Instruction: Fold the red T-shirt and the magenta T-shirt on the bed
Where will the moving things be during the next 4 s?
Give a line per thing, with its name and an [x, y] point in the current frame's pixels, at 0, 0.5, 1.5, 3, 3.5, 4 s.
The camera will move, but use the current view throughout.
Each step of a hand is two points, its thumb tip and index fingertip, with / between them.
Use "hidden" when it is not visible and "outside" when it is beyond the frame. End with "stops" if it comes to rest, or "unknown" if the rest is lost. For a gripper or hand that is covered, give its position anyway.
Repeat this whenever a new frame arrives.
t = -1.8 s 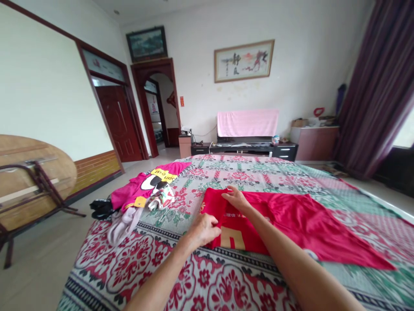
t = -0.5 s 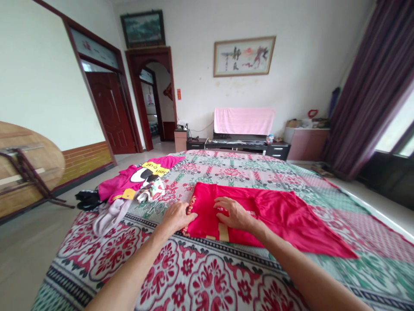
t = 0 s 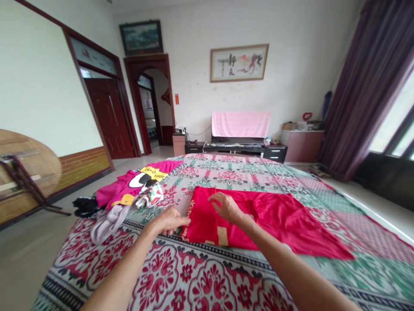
red T-shirt: [259, 219] [256, 219] [251, 219] [251, 218] [249, 217] [257, 222]
left hand: [190, 220]/[178, 228] [189, 228]/[181, 230] [198, 241]/[195, 230] [182, 214]/[173, 222] [182, 224]/[173, 227] [225, 214]/[217, 213]
right hand: [215, 202]/[207, 202] [192, 194]/[195, 192] [205, 189]/[209, 193] [204, 188]/[200, 186] unknown

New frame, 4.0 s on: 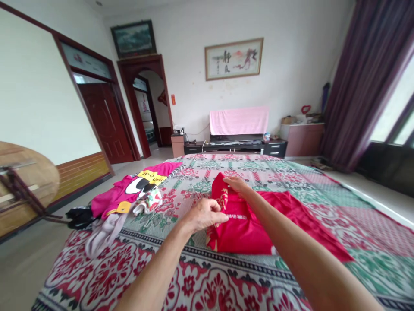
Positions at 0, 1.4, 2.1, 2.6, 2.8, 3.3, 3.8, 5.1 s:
red T-shirt: [262, 225] [269, 226] [267, 225] [268, 225] [268, 225] [268, 225] [270, 221] [240, 220]
left hand: [227, 218]/[219, 217] [226, 215]/[219, 208] [246, 228]/[240, 220] [257, 240]/[258, 245] [257, 236]/[260, 243] [236, 218]/[229, 228] [231, 236]/[220, 239] [211, 210]/[208, 209]
right hand: [220, 179]/[223, 184] [238, 202]/[235, 195] [251, 194]/[248, 189] [249, 198]/[242, 194] [250, 196]/[242, 192] [252, 196]/[245, 193] [216, 193]/[220, 192] [222, 176]/[222, 178]

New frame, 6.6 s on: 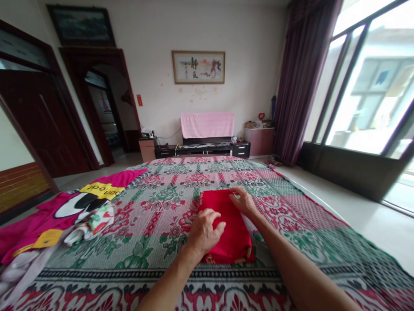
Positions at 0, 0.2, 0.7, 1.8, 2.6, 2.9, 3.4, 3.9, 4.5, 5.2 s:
red T-shirt: [226, 225] [228, 224] [222, 220] [196, 203] [203, 226] stops
left hand: [224, 222]/[223, 216] [236, 240]/[230, 221] [249, 258]/[243, 249] [183, 189]/[184, 195] [175, 203]/[175, 203] [170, 204]/[170, 203] [169, 214]/[164, 227] [165, 219]/[164, 225] [171, 212]/[170, 218] [170, 209]/[173, 208]
right hand: [232, 195]/[229, 191] [229, 200]/[227, 196] [233, 198]/[232, 189] [225, 202]/[219, 196] [221, 200]/[222, 203] [224, 206]/[223, 203] [228, 203]/[226, 201] [228, 203]/[227, 201] [225, 205]/[224, 207] [226, 205]/[222, 205]

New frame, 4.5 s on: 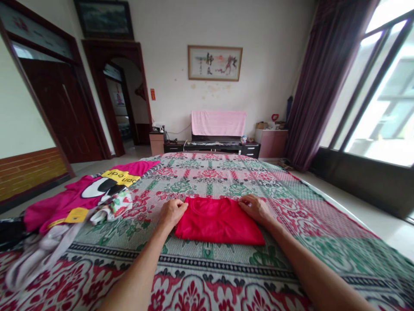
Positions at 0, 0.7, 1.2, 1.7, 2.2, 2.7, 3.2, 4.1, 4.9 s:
red T-shirt: [219, 221] [218, 220] [218, 220] [217, 220] [216, 220] [217, 219] [217, 218] [284, 202] [306, 204]
left hand: [186, 204]/[185, 210] [186, 201]/[189, 200] [189, 207]/[190, 204] [189, 208]/[191, 204] [185, 209]/[178, 221] [187, 207]/[183, 215] [184, 209]/[186, 204] [250, 189]/[254, 189] [266, 197]/[267, 194]
right hand: [241, 203]/[239, 204] [243, 203]/[238, 203] [241, 205]/[236, 206] [243, 214]/[240, 208] [248, 212]/[251, 218] [246, 208]/[249, 214] [249, 211]/[245, 208] [313, 197]/[310, 194] [341, 192]/[332, 188]

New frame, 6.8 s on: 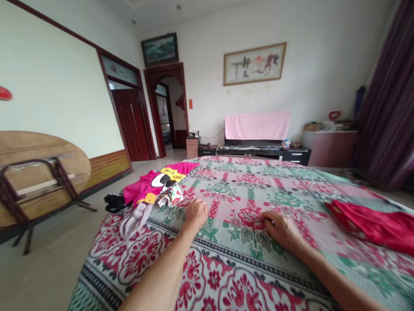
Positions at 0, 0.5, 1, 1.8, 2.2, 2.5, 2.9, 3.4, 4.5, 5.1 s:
magenta cartoon-print T-shirt: [158, 181] [158, 181] [158, 181] [177, 184] [194, 194] [194, 195] [204, 195] [227, 201] [224, 197] [233, 197]
left hand: [205, 206]/[206, 208] [205, 206]/[207, 206] [181, 192]/[182, 186] [194, 188]/[193, 194] [181, 194]/[179, 192] [179, 199]/[180, 200] [207, 205]/[211, 206] [206, 212]/[208, 207] [201, 208]/[205, 207] [200, 208]/[204, 210]
right hand: [267, 221]/[260, 222] [266, 221]/[260, 221] [220, 214]/[217, 204] [222, 212]/[220, 198] [217, 215]/[215, 197] [215, 216]/[211, 216] [237, 193]/[234, 194] [272, 192]/[270, 189] [228, 212]/[225, 214] [275, 207]/[272, 205]

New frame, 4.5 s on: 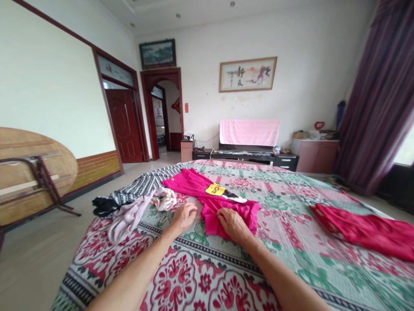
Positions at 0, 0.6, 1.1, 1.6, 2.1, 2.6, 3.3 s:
magenta cartoon-print T-shirt: [217, 200] [226, 200] [237, 202] [237, 202] [237, 200] [232, 214] [242, 214]
left hand: [194, 212]/[198, 211] [193, 211]/[197, 213] [189, 209]/[193, 198] [189, 202]/[191, 203] [186, 195]/[189, 193] [185, 175]/[183, 172] [191, 173]/[190, 170]
right hand: [220, 215]/[217, 217] [264, 210]/[262, 208] [242, 219]/[236, 214] [251, 219]/[245, 208] [256, 213]/[251, 210] [260, 212]/[267, 224] [277, 180]/[275, 182]

